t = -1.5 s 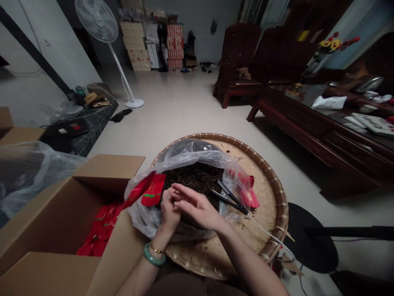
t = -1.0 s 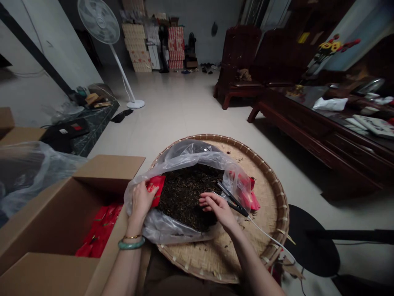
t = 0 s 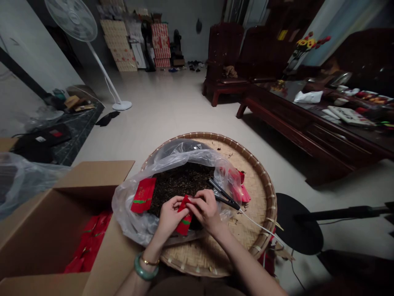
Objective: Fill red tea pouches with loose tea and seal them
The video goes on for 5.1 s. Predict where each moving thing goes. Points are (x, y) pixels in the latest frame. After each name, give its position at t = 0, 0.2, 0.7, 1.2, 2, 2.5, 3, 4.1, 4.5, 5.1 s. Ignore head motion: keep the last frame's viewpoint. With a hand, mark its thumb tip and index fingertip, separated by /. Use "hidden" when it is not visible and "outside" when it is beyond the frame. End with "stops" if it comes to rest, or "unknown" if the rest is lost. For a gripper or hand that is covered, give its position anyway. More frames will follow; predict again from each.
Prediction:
red tea pouch with green stripe: (184, 216) (186, 205) (186, 201) (186, 203) (168, 197) (166, 199) (171, 200) (178, 198) (179, 204) (178, 203)
left hand: (190, 209)/(188, 201) (185, 207)/(185, 203) (180, 198)/(184, 193) (185, 205)/(180, 189) (174, 200)/(165, 190) (174, 202)/(166, 191) (174, 205)/(173, 192) (176, 200)/(182, 199) (178, 203)/(184, 204) (178, 201)/(183, 201)
right hand: (192, 203)/(187, 199) (198, 198)/(193, 196) (195, 201)/(190, 199) (196, 198)/(188, 202) (187, 211)/(177, 195) (188, 212)/(181, 201) (188, 210)/(181, 203) (199, 182)/(197, 182) (198, 177)/(191, 180) (196, 181)/(180, 185)

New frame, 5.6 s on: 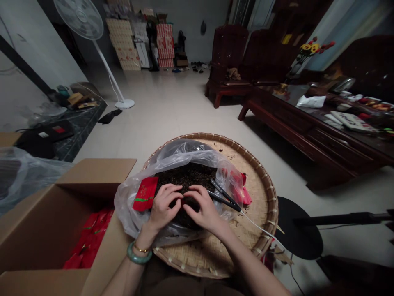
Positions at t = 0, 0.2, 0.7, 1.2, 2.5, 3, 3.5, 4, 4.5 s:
red tea pouch with green stripe: (183, 202) (184, 203) (180, 200) (184, 203) (188, 210) (189, 211) (187, 211) (188, 216) (186, 213)
left hand: (178, 198)/(184, 198) (178, 202)/(185, 200) (182, 209)/(181, 187) (185, 212)/(187, 202) (188, 199)/(191, 202) (196, 211)/(194, 208) (196, 214)/(194, 209) (193, 216)/(197, 213) (192, 214)/(194, 208)
right hand: (187, 203)/(185, 195) (186, 204)/(183, 202) (191, 202)/(187, 202) (188, 207)/(187, 204) (194, 196)/(197, 200) (192, 197)/(196, 200) (190, 209)/(192, 206) (191, 221)/(188, 218) (192, 210)/(190, 212)

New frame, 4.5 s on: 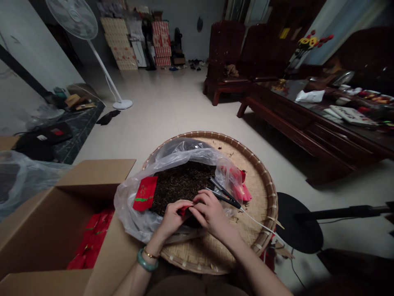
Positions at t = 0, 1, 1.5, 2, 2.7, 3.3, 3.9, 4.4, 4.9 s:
red tea pouch with green stripe: (185, 211) (185, 205) (183, 206) (181, 205) (181, 204) (183, 202) (181, 205) (183, 206) (185, 201)
left hand: (192, 212)/(194, 207) (181, 205)/(182, 195) (177, 207)/(183, 205) (181, 208)/(185, 207) (178, 206)/(184, 206) (179, 209)/(186, 206) (178, 204)/(181, 195) (179, 195)/(179, 198) (182, 196)/(185, 197)
right hand: (191, 208)/(190, 211) (198, 213)/(191, 205) (198, 211)/(194, 209) (201, 204)/(199, 203) (201, 206)/(197, 205) (189, 201)/(185, 197) (188, 203)/(186, 203) (191, 197)/(192, 197) (189, 202)/(187, 200)

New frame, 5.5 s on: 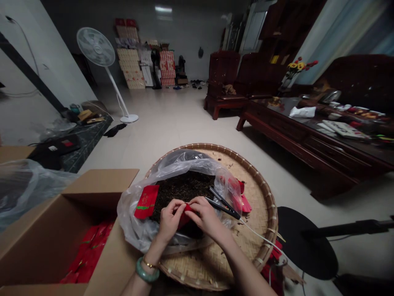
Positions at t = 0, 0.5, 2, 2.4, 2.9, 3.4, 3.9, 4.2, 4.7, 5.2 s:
red tea pouch with green stripe: (186, 213) (185, 215) (189, 225) (188, 222) (190, 224) stops
black handheld heat sealer: (224, 205) (224, 205) (224, 205) (220, 200) (205, 213) (205, 211) (210, 206) (207, 210) (213, 206) (221, 209)
left hand: (184, 205)/(186, 206) (185, 203)/(184, 202) (200, 222)/(198, 221) (200, 220)/(198, 219) (199, 227)/(197, 226) (201, 230)/(197, 228) (202, 232)/(199, 228) (202, 226)/(199, 223) (191, 209)/(196, 222) (189, 207)/(199, 231)
right hand: (186, 212)/(185, 213) (190, 207)/(190, 205) (199, 197)/(200, 195) (214, 202)/(213, 189) (198, 220)/(193, 207) (198, 211)/(193, 205) (203, 210)/(200, 200) (199, 210)/(196, 204) (204, 204)/(202, 200) (196, 204)/(196, 203)

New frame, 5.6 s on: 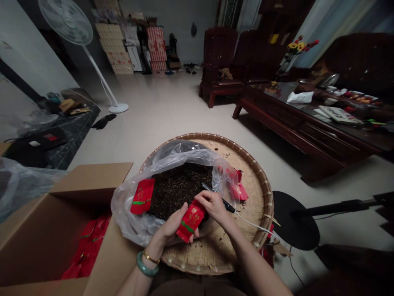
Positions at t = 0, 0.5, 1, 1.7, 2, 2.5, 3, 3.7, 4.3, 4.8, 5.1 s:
red tea pouch with green stripe: (191, 220) (191, 218) (114, 214) hidden hidden hidden hidden hidden hidden hidden hidden
red tea pouch with green stripe: (143, 196) (143, 196) (143, 192) (145, 190) (179, 208) (185, 209) (185, 210) (182, 205) (182, 213) (177, 216) (157, 206)
left hand: (188, 202)/(199, 224) (185, 200)/(199, 220) (144, 193)/(143, 187) (150, 194)/(151, 192) (177, 202)/(180, 199) (179, 204)/(192, 208) (186, 206)/(185, 209) (177, 203)/(179, 199) (173, 204)/(180, 200) (176, 220)/(180, 205) (159, 210)/(156, 200)
right hand: (193, 196)/(196, 205) (200, 198)/(201, 203) (166, 212)/(160, 201) (185, 206)/(180, 193) (189, 200)/(183, 196) (198, 201)/(201, 209) (194, 202)/(191, 190) (194, 207)/(190, 205) (192, 207)/(181, 211) (183, 213)/(173, 218) (181, 203)/(176, 191)

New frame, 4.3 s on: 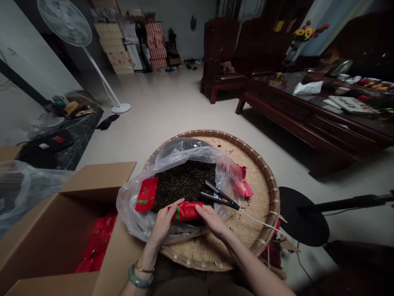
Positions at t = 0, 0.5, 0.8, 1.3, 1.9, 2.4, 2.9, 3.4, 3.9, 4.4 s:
red tea pouch with green stripe: (186, 211) (180, 214) (160, 205) (151, 200) (152, 199) (160, 200) (174, 202) (183, 199) stops
handful of loose tea leaves: hidden hidden hidden hidden (180, 194) (189, 191) (197, 186) (195, 187) (191, 192) hidden
left hand: (176, 202)/(183, 199) (180, 218)/(184, 203) (163, 209)/(159, 198) (156, 205)/(149, 194) (157, 205)/(153, 194) (164, 205)/(160, 194) (176, 207)/(174, 195) (186, 203)/(185, 191) stops
right hand: (196, 206)/(184, 209) (186, 212)/(177, 216) (184, 201)/(179, 190) (173, 211)/(169, 192) (177, 197)/(174, 191) (193, 182)/(188, 182) (198, 179)/(195, 177) (208, 173)/(192, 174) (198, 180)/(186, 180) (195, 187)/(187, 180)

